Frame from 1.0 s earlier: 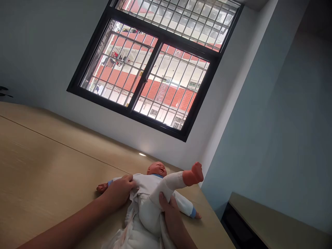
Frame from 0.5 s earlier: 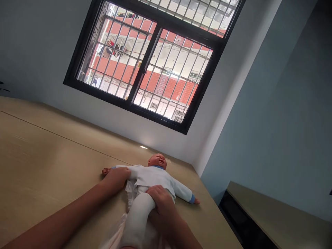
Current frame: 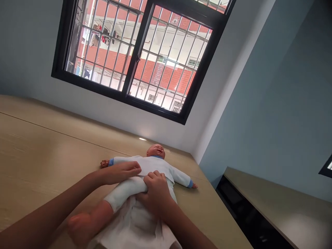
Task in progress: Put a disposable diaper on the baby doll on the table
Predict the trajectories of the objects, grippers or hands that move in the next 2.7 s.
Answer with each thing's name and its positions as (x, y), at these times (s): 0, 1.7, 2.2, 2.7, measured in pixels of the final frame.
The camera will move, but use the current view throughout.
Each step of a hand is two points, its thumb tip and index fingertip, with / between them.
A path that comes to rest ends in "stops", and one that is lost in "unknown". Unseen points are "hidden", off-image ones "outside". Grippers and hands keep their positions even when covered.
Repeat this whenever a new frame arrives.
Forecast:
white disposable diaper: (139, 223) (147, 216) (148, 225) (152, 190)
left hand: (139, 170)/(138, 173) (130, 174)/(131, 172) (142, 198)/(140, 200) (136, 190)/(141, 193)
right hand: (137, 193)/(144, 189) (166, 176)/(171, 182) outside/(159, 222) (169, 172)/(166, 174)

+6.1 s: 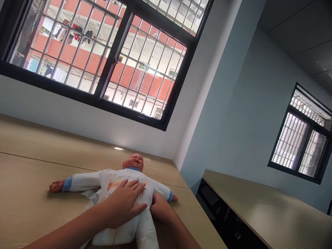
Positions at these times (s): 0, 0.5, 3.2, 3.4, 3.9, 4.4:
left hand: (146, 204)/(147, 187) (140, 204)/(151, 204) (144, 195)/(145, 203) (143, 196)/(149, 192) (148, 191)/(150, 196) (148, 210)/(144, 213)

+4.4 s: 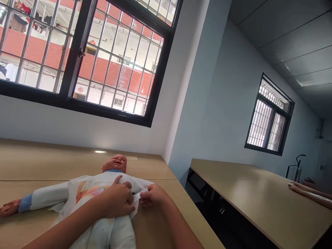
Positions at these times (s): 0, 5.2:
white disposable diaper: (94, 217) (102, 226)
left hand: (130, 210)/(126, 214) (99, 197)/(104, 186)
right hand: (137, 195)/(142, 194) (80, 219)/(95, 192)

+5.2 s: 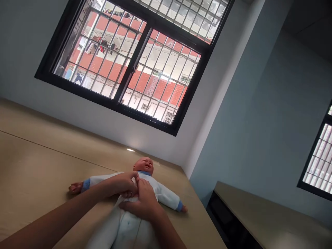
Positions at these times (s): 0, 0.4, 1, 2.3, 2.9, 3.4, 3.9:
white disposable diaper: (135, 221) (136, 222) (138, 220) (137, 217) (136, 215) (135, 213) (135, 211)
left hand: (135, 192)/(138, 184) (133, 202)/(139, 188) (131, 202)/(137, 194) (123, 203)/(128, 197) (123, 197)/(121, 201) (124, 190)/(127, 194) (121, 192)/(128, 194)

